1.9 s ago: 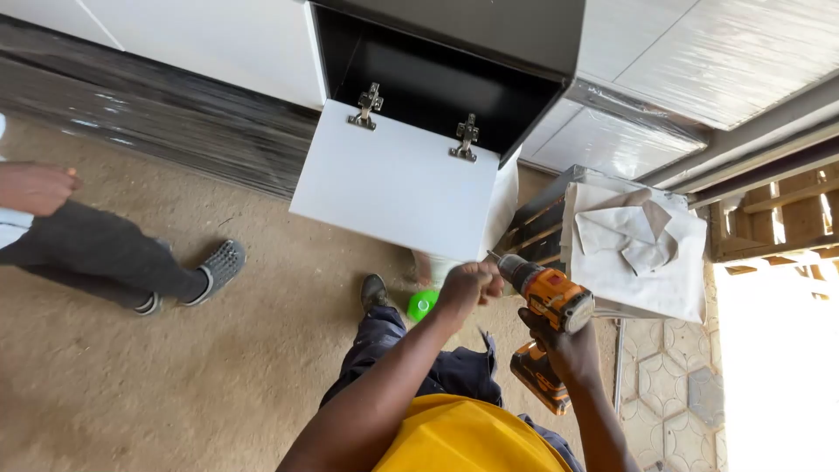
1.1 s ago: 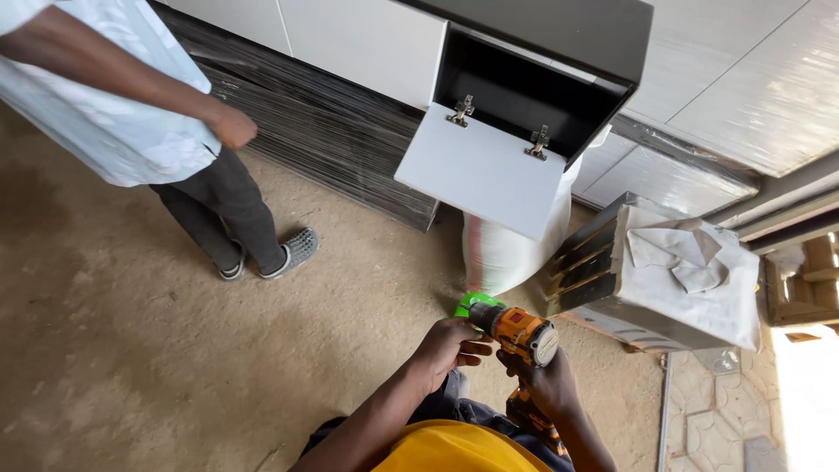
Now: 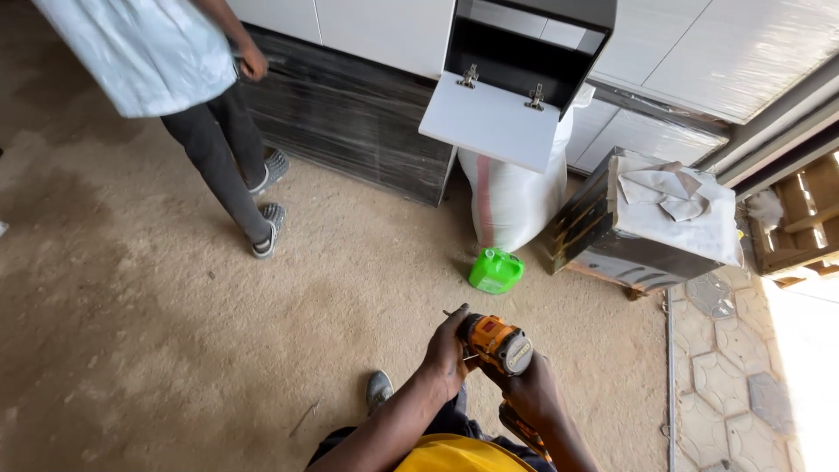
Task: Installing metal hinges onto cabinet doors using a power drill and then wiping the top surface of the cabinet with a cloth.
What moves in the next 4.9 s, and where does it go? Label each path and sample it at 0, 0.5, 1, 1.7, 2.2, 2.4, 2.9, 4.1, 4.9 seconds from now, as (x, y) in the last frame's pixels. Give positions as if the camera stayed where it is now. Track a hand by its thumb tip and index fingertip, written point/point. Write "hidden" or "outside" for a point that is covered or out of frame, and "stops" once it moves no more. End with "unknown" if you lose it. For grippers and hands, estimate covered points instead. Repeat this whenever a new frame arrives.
orange cordless drill: (494, 342) (402, 385) (173, 469) outside outside outside outside outside outside
left hand: (465, 308)/(480, 321) (367, 352)/(377, 364) (111, 455)/(135, 457) outside outside outside outside outside outside
right hand: (484, 365)/(490, 351) (406, 415)/(413, 379) outside/(164, 469) outside outside outside outside outside outside

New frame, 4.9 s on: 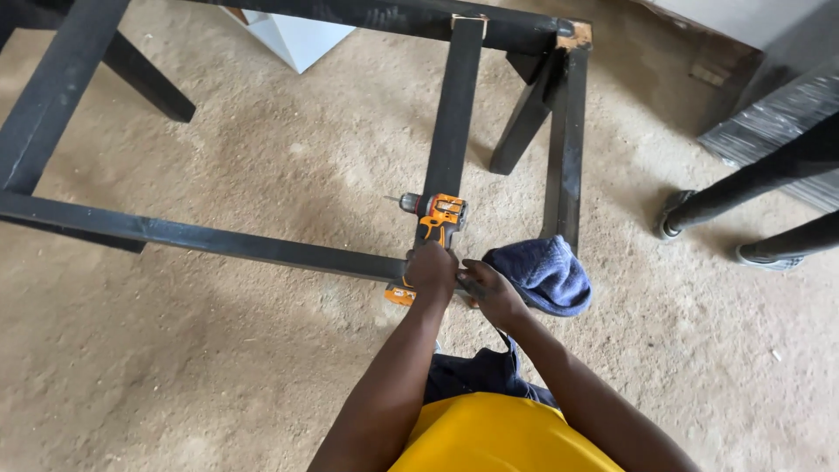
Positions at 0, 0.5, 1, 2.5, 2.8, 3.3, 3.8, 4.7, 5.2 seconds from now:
left hand: (449, 252)/(438, 258) (628, 314)/(601, 302) outside outside outside outside outside outside outside
right hand: (461, 280)/(461, 262) (614, 336)/(590, 367) outside outside outside outside outside outside outside

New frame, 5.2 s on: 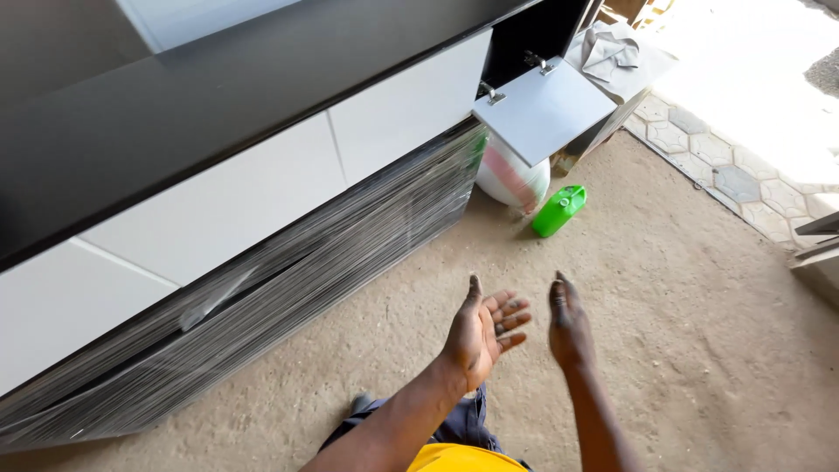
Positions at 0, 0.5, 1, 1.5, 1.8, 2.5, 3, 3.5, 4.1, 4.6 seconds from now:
white hinged cabinet door: (409, 105) (409, 105) (399, 129) (413, 154) (428, 167) (446, 182) stops
white hinged cabinet door: (225, 201) (225, 201) (225, 201) (225, 201) (225, 201) (225, 201) (244, 206) (291, 267) (313, 269) (349, 247)
white hinged cabinet door: (66, 308) (66, 308) (66, 308) (66, 308) (66, 308) (66, 308) (66, 308) (66, 308) (66, 308) (46, 321)
left hand: (468, 280)/(516, 292) (517, 161)/(531, 177) (463, 76)/(461, 84) (486, 89)/(494, 100) (493, 94)/(499, 104) (429, 192)/(419, 199) (291, 239)/(293, 243) (264, 278)/(285, 298) (256, 319)/(246, 357) (29, 445)/(46, 448)
right hand: (552, 285)/(552, 271) (530, 165)/(532, 162) (482, 4)/(497, 20) (494, 64)/(515, 58) (510, 108)/(516, 121) (463, 175)/(484, 171) (308, 129)/(333, 118) (378, 225)/(388, 207) (287, 295)/(276, 277) (62, 267)/(99, 237)

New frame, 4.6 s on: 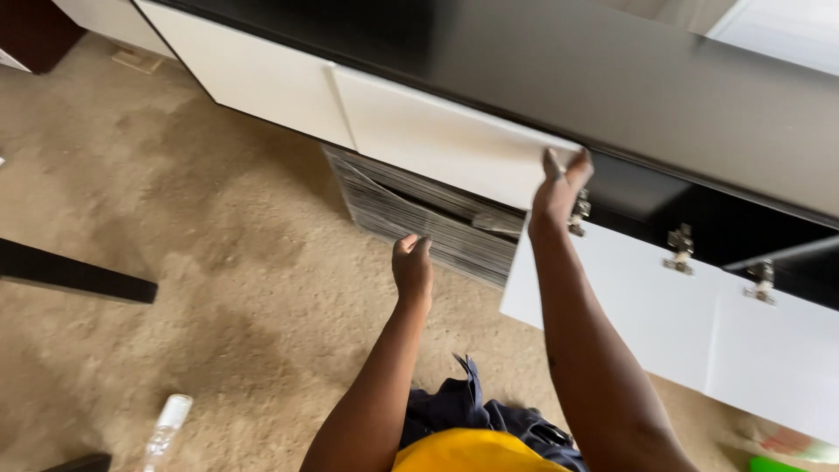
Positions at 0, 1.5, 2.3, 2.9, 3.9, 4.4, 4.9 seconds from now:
white hinged cabinet door: (446, 142) (423, 222) (436, 228) stops
white hinged cabinet door: (257, 73) (257, 73) (294, 82) (300, 84) (314, 93) (295, 85) (291, 90)
left hand: (432, 234)/(416, 235) (354, 216)/(363, 244) (201, 125)/(208, 140) (175, 62)/(197, 87) (219, 23)/(222, 61) (208, 26)/(208, 56) (231, 55)/(226, 5)
right hand: (550, 147)/(580, 147) (477, 263)/(483, 267) (295, 65)/(348, 70) (299, 57)/(333, 60) (330, 63)/(346, 69) (320, 70)/(337, 66) (337, 49)/(359, 74)

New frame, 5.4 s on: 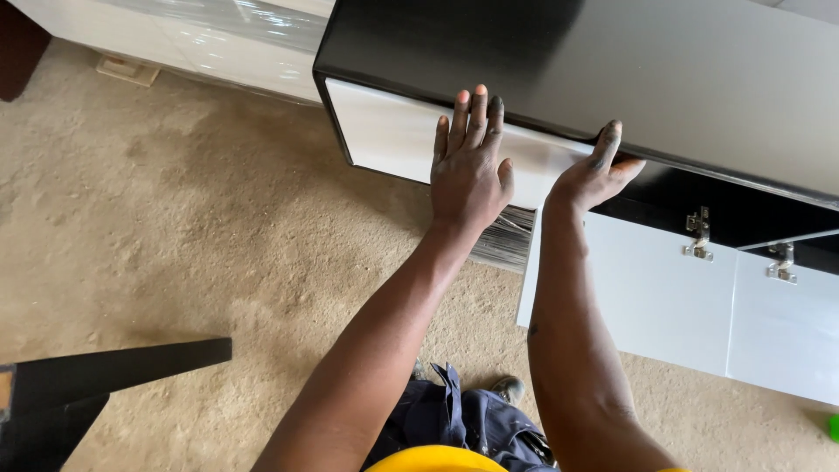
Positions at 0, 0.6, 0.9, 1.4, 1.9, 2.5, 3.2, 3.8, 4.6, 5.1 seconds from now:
white hinged cabinet door: (446, 144) (453, 142) (453, 142) (452, 159) (448, 203) (436, 239) (428, 233) (441, 233) (428, 233) (439, 238)
left hand: (506, 165)/(501, 100) (470, 169)/(463, 113) (466, 160)/(466, 114) (472, 167)/(457, 160) (347, 167)/(319, 160) (330, 252)/(321, 248) (328, 240)/(336, 239) (348, 217)/(342, 222) (327, 163)/(325, 169) (341, 203)/(343, 201)
right hand: (617, 111)/(627, 130) (618, 117)/(612, 145) (597, 133)/(615, 148) (598, 140)/(602, 170) (577, 217)/(587, 222) (430, 300)/(431, 289) (360, 275)/(381, 251) (388, 237)/(395, 222) (297, 133)/(333, 78) (325, 213)/(331, 195)

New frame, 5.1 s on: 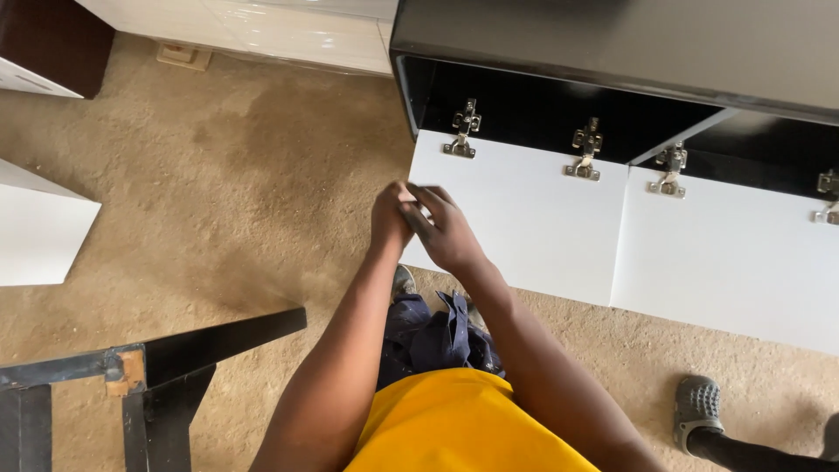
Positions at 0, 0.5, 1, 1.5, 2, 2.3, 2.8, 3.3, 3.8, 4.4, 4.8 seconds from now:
white hinged cabinet door: (514, 218) (511, 214) (518, 218) (518, 218) (524, 220) (526, 221) (523, 222) (533, 216) (528, 223) (537, 220) (521, 222)
left hand: (410, 187)/(410, 184) (438, 223)/(407, 197) (539, 265)/(535, 268) (573, 296)/(554, 303) (596, 296)/(584, 294) (593, 295)/(582, 292) (594, 297)/(583, 295) (630, 276)/(614, 283) (603, 287)/(597, 293) (623, 278)/(618, 286) (584, 293)/(577, 297)
right hand: (404, 207)/(407, 185) (542, 249)/(529, 244) (588, 288)/(570, 310) (615, 309)/(605, 308) (607, 300)/(606, 304) (610, 303)/(605, 309) (608, 302)/(602, 310) (643, 282)/(624, 285) (612, 293)/(602, 300) (642, 281)/(624, 288) (608, 296)/(590, 303)

